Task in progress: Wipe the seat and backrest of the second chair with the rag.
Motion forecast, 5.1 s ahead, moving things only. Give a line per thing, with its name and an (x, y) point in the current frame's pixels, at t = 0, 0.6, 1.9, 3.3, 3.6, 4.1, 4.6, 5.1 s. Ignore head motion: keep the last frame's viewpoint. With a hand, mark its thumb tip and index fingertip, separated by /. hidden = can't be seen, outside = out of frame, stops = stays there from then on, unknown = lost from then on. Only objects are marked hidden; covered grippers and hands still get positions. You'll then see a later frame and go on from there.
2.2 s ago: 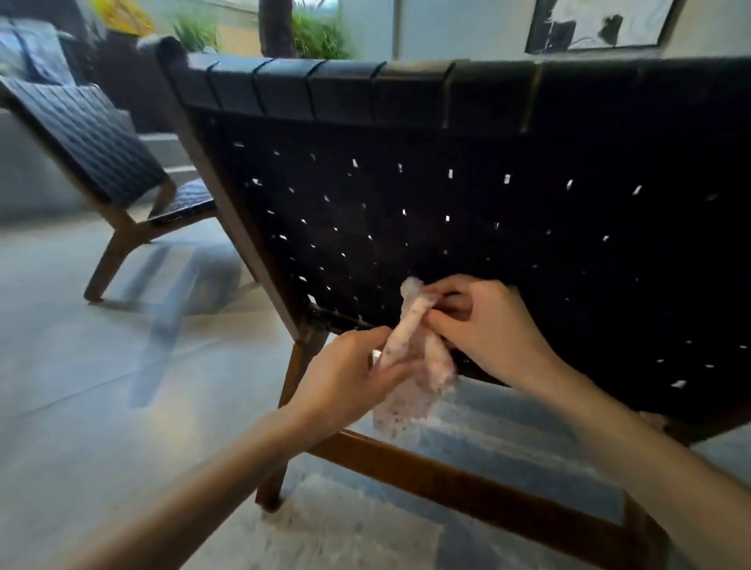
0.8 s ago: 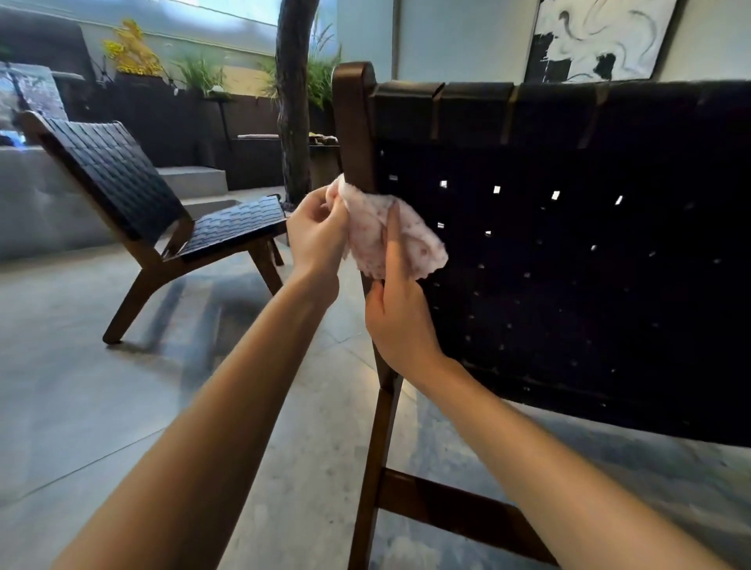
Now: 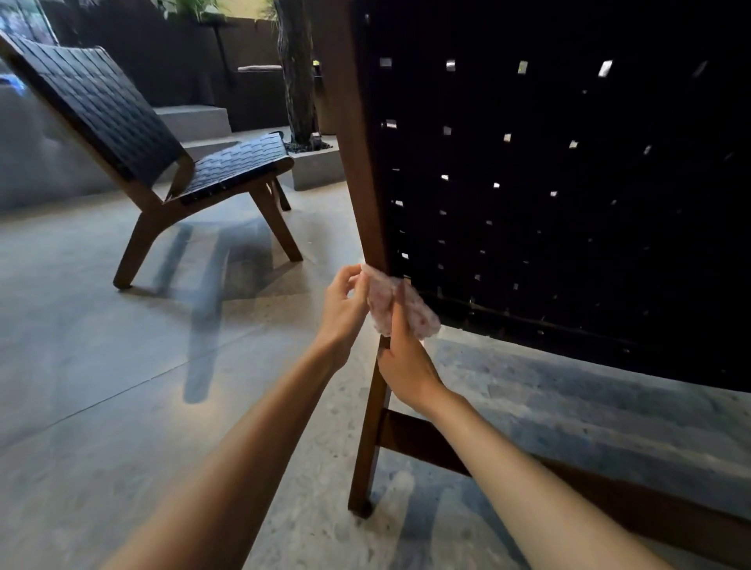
pink patterned rag: (394, 306) (407, 338) (436, 455) (589, 492) (720, 540) (621, 509) (453, 452) (576, 489)
left hand: (367, 272)/(374, 269) (388, 317)/(391, 328) (393, 430)/(380, 442) (546, 476)/(560, 447) (662, 514)/(686, 481) (593, 500)/(589, 465) (424, 449)/(423, 419) (554, 457)/(546, 477)
right hand: (375, 336)/(403, 275) (386, 354)/(386, 328) (438, 409)/(467, 422) (576, 486)/(572, 463) (706, 535)/(715, 512) (615, 514)/(633, 495) (481, 466)/(465, 417) (603, 489)/(594, 474)

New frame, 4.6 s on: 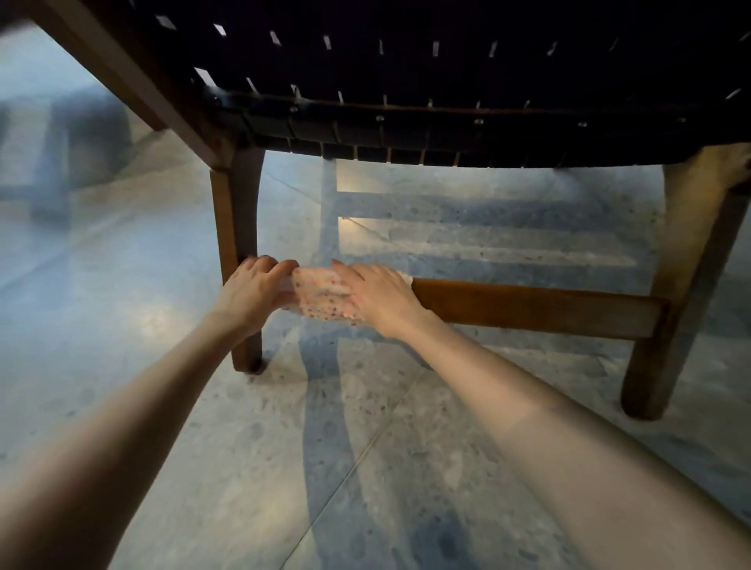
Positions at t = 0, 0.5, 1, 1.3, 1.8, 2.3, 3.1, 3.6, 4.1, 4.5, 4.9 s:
pink patterned rag: (329, 294) (439, 298) (530, 357) (607, 377) (614, 345) (570, 340) (332, 318) (259, 315) (330, 292) (502, 212) (679, 73)
left hand: (295, 297)/(293, 267) (414, 271)/(408, 293) (534, 343)/(524, 316) (489, 304)/(505, 269) (474, 317)/(497, 282) (439, 308)/(453, 276) (262, 322)/(261, 288) (239, 338)/(225, 296) (287, 277)/(289, 242) (477, 173)/(474, 162) (643, 51)/(624, 18)
right hand: (359, 301)/(336, 255) (466, 293)/(460, 281) (543, 345)/(539, 336) (614, 371)/(627, 371) (632, 336)/(626, 337) (584, 331)/(573, 329) (341, 311)/(336, 309) (269, 308)/(265, 300) (329, 262)/(327, 262) (487, 167)/(487, 160) (735, 46)/outside

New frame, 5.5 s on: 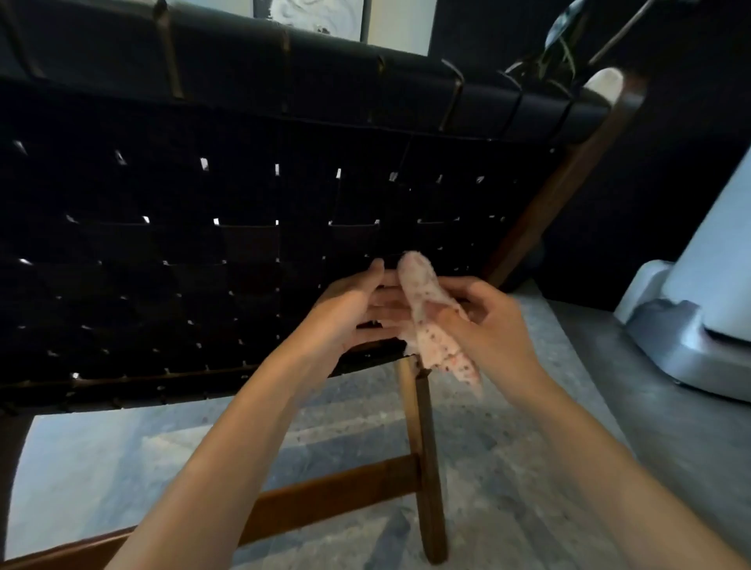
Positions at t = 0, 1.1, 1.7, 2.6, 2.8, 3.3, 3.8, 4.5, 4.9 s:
pink patterned rag: (432, 320) (469, 216) (402, 340) (434, 196) (456, 171) (406, 228) (365, 343) (487, 169) (465, 217)
left hand: (388, 260)/(415, 277) (335, 299)/(379, 235) (328, 300)/(371, 240) (286, 253)/(323, 181) (290, 255)/(324, 180) (301, 256)/(339, 185) (289, 268)/(334, 197) (299, 268)/(328, 190) (302, 267)/(336, 194)
right hand: (430, 307)/(428, 278) (450, 263)/(441, 223) (408, 365)/(391, 322) (445, 204)/(449, 184) (472, 171)/(476, 154) (425, 237)/(424, 213) (393, 363)/(360, 344) (496, 180)/(506, 152) (467, 243)/(471, 207)

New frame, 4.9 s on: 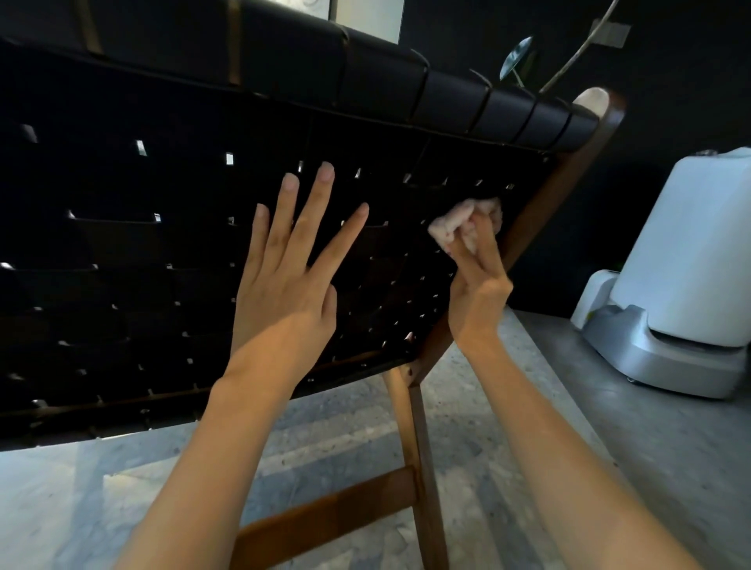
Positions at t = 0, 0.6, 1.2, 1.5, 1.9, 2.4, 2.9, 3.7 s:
pink patterned rag: (464, 222) (398, 340) (443, 181) (416, 231) (362, 354) (383, 214) (351, 229) (309, 334)
left hand: (313, 271)/(355, 195) (310, 273)/(354, 202) (285, 255)/(315, 168) (281, 271)/(311, 189) (275, 279)/(307, 200) (235, 256)/(235, 171) (227, 250)/(225, 169) (220, 243)/(188, 156)
right hand: (466, 248)/(469, 213) (406, 362)/(384, 337) (449, 194)/(448, 176) (406, 259)/(404, 238) (380, 383)/(351, 365) (396, 232)/(386, 202) (347, 247)/(332, 226) (334, 346)/(304, 329)

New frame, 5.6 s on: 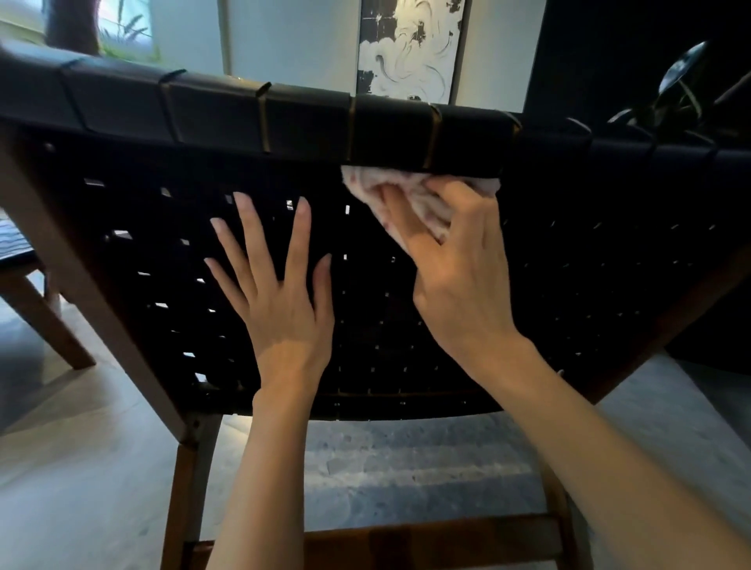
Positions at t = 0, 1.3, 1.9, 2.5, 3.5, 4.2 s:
pink patterned rag: (413, 202) (319, 199) (320, 306) (284, 362) (256, 358) (110, 179)
left hand: (320, 251)/(291, 196) (268, 253)/(224, 196) (239, 265)/(211, 205) (176, 245)/(165, 197) (87, 245)/(8, 178) (64, 256)/outside
right hand: (403, 224)/(399, 176) (297, 240)/(290, 196) (337, 326)/(302, 305) (318, 380)/(259, 345) (289, 379)/(259, 363) (135, 221)/(116, 157)

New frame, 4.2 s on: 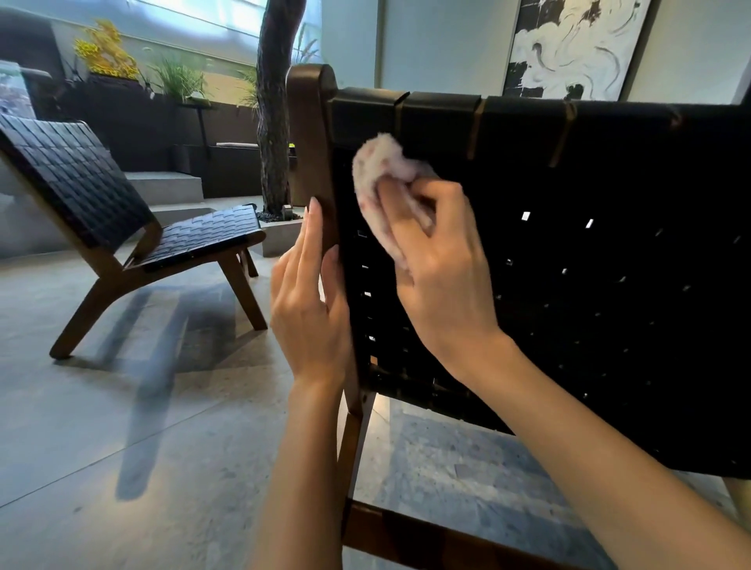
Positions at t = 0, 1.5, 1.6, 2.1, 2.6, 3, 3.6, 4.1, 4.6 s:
pink patterned rag: (387, 190) (416, 367) (421, 369) (512, 404) outside outside outside outside outside
left hand: (334, 249)/(304, 209) (354, 306)/(318, 270) (363, 307)/(322, 273) (458, 370)/(432, 326) (598, 401)/(479, 347) (650, 398)/(508, 344) (730, 374)/(581, 320) (716, 386)/(590, 318) (674, 377)/(585, 326)
right hand: (398, 226)/(394, 172) (393, 384)/(386, 353) (409, 391)/(392, 354) (542, 453)/(512, 415) outside outside outside outside outside

